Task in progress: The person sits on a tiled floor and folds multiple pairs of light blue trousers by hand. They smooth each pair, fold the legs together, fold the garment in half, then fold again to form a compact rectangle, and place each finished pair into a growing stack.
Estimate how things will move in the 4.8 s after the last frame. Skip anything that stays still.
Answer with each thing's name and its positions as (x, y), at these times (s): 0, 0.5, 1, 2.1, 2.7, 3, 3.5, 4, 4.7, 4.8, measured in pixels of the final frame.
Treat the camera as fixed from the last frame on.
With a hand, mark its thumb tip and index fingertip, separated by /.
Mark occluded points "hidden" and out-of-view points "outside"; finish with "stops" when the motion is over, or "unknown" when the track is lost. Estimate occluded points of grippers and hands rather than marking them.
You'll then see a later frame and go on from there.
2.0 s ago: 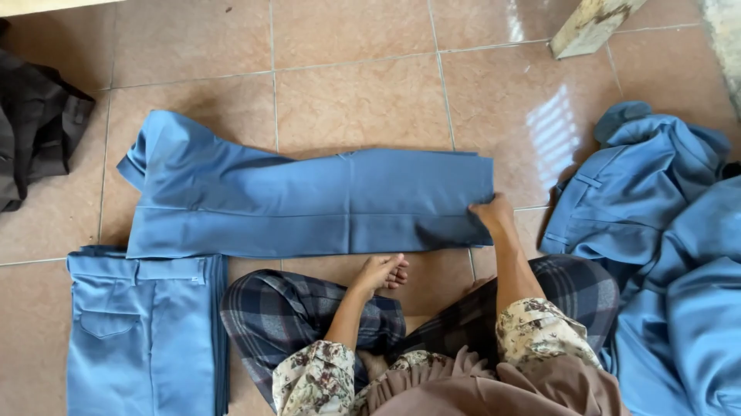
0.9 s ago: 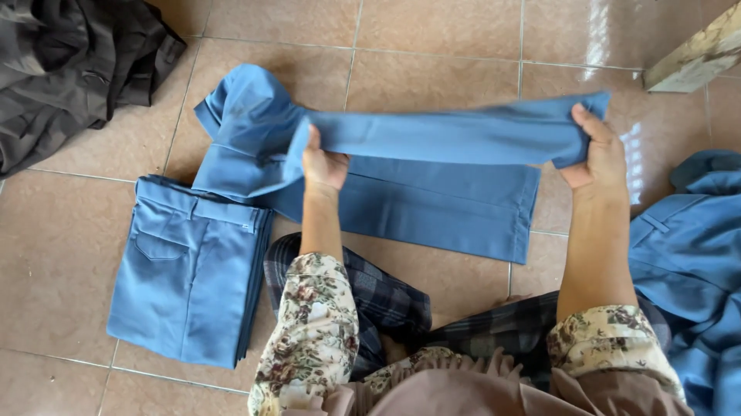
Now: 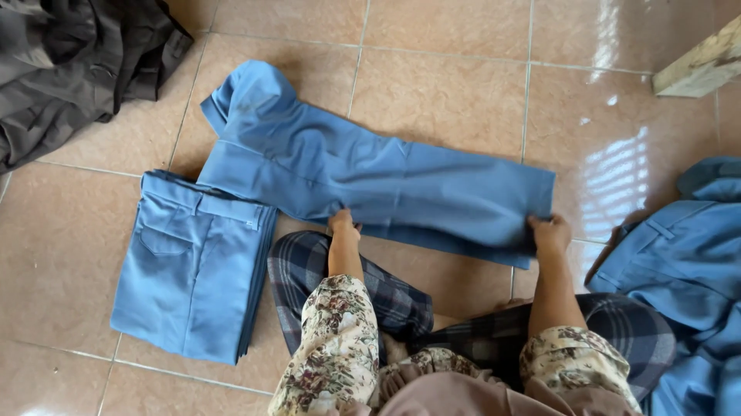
light blue trousers: (365, 179) (370, 177) (399, 175) (374, 184) (379, 182) stops
left hand: (348, 212)/(340, 216) (383, 215)/(372, 229) (380, 205)/(381, 219) (311, 213)/(311, 219) (450, 204)/(450, 181) (392, 177)/(385, 158) (459, 200)/(462, 177) (463, 212)/(464, 186) (418, 222)/(409, 203) (417, 220)/(408, 204)
right hand: (531, 214)/(546, 213) (516, 222)/(533, 228) (601, 185)/(598, 193) (525, 223)/(539, 227) (464, 208)/(470, 184) (505, 208)/(520, 190) (510, 207)/(524, 192) (510, 206)/(524, 191) (528, 227)/(558, 230) (525, 231)/(549, 233)

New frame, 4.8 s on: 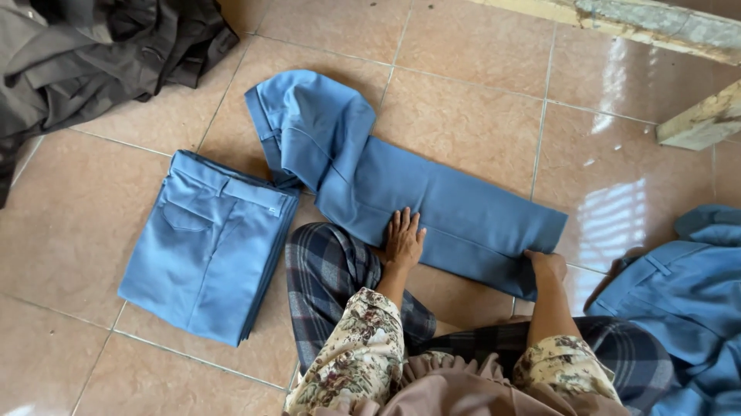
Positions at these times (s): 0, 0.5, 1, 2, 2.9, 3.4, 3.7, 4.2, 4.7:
light blue trousers: (394, 191) (468, 196) (519, 226) (431, 186) (428, 181) (425, 187) (456, 192) (526, 216) (457, 198)
left hand: (425, 229)/(418, 214) (492, 233)/(484, 226) (571, 285)/(558, 271) (427, 213)/(421, 198) (429, 224)/(429, 201) (419, 230)/(424, 210) (440, 234)/(442, 218) (511, 268)/(517, 255) (389, 191)/(378, 201)
right hand: (523, 253)/(546, 258) (646, 229)/(641, 226) (690, 248)/(676, 230) (521, 218)/(523, 203) (498, 233)/(512, 218) (522, 258)/(545, 264) (591, 222)/(596, 227) (660, 232)/(657, 225) (450, 205)/(468, 186)

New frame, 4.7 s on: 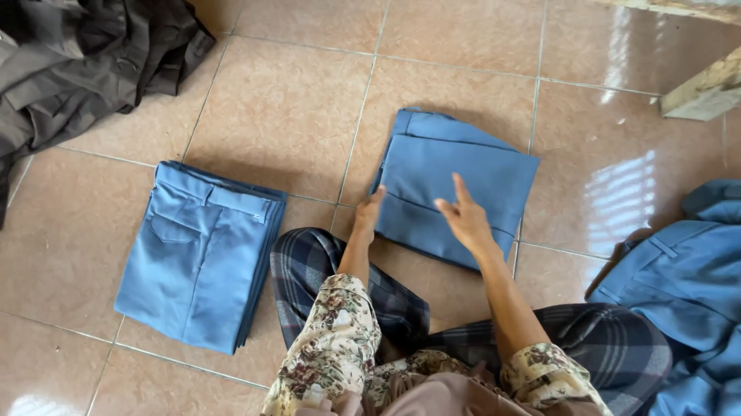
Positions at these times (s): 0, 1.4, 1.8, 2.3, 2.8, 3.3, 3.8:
light blue trousers: (454, 188) (381, 198) (430, 175) (440, 191) (443, 199) (446, 201) (449, 201)
left hand: (381, 188)/(372, 197) (369, 209)/(349, 197) (476, 150)/(452, 133) (445, 254)/(438, 230) (473, 292)/(487, 261) (467, 286)/(485, 267) (455, 282)/(452, 289)
right hand: (441, 201)/(460, 178) (437, 251)/(435, 239) (463, 230)/(477, 219) (489, 257)/(495, 231) (505, 194)/(511, 180) (517, 197)/(522, 184) (498, 210)/(531, 196)

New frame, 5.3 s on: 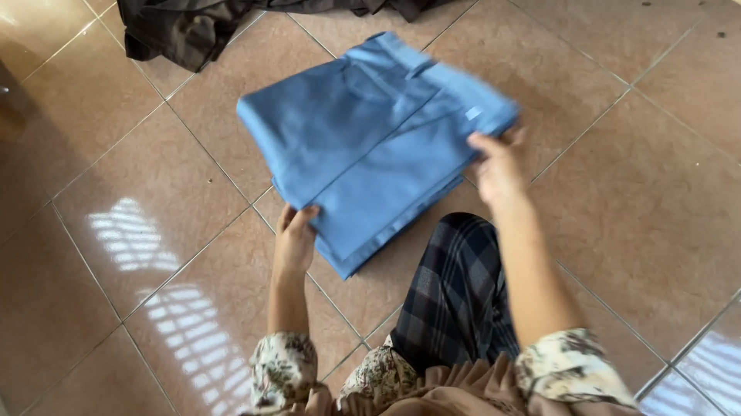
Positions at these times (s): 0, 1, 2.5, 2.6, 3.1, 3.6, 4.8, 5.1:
left hand: (321, 207)/(309, 192) (376, 198)/(347, 173) (689, 336)/(704, 297) (723, 368)/outside outside outside outside outside
right hand: (467, 132)/(505, 114) (428, 193)/(411, 163) (697, 347)/outside (731, 378)/outside outside outside outside outside

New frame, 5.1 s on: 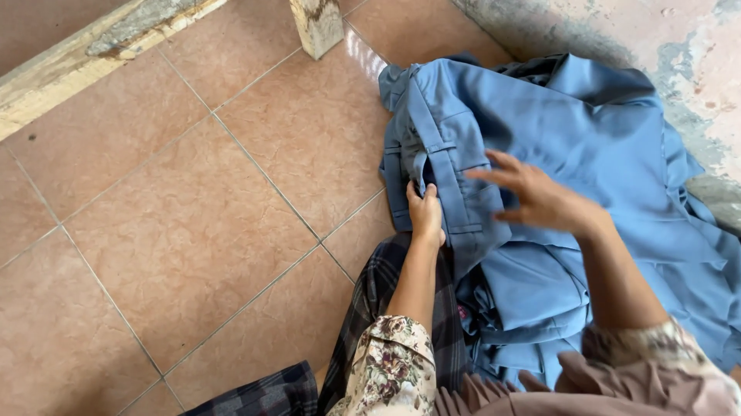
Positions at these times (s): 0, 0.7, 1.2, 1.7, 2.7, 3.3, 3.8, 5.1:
light blue trousers: (556, 168) (537, 171) (509, 187) (452, 207) (294, 262) (288, 267) (262, 289) (184, 339)
left hand: (432, 184)/(409, 182) (323, 198)/(329, 204) (339, 202)/(340, 210) (268, 227)/(284, 238) (50, 415)/outside (197, 336)/(222, 342) (118, 359)/(150, 351) (208, 340)/(188, 320)
right hand: (495, 218)/(466, 172) (441, 113)/(456, 124) (357, 140)/(360, 127) (289, 240)/(291, 228) (288, 310)/(274, 306) (268, 277)/(252, 282) (246, 345)/(249, 329) (283, 281)/(258, 271)

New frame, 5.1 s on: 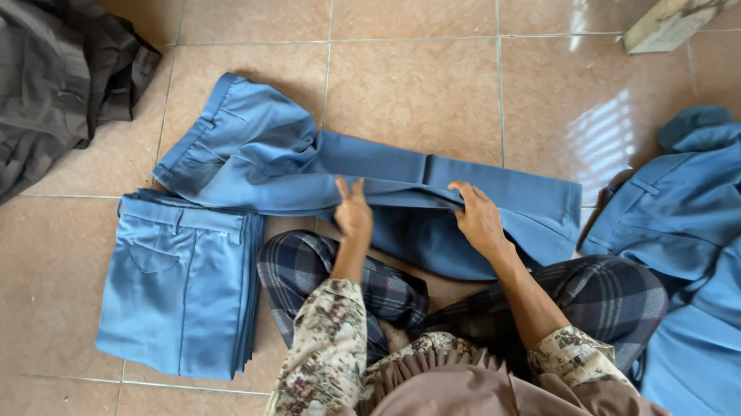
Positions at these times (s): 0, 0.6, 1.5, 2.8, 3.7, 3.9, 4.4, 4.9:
light blue trousers: (376, 191) (343, 136) (355, 169) (346, 169) stops
left hand: (361, 205)/(361, 179) (259, 119)/(272, 101) (403, 213)/(401, 218) (348, 211)/(348, 221) (355, 206)/(360, 220) (351, 206)/(353, 221) (412, 189)/(399, 170) (379, 180)/(366, 160)
right hand: (461, 210)/(453, 187) (515, 134)/(511, 120) (524, 199)/(558, 183) (514, 161)/(524, 157) (521, 181)/(533, 178) (523, 202)/(540, 200) (474, 178)/(476, 156) (485, 170)/(501, 152)

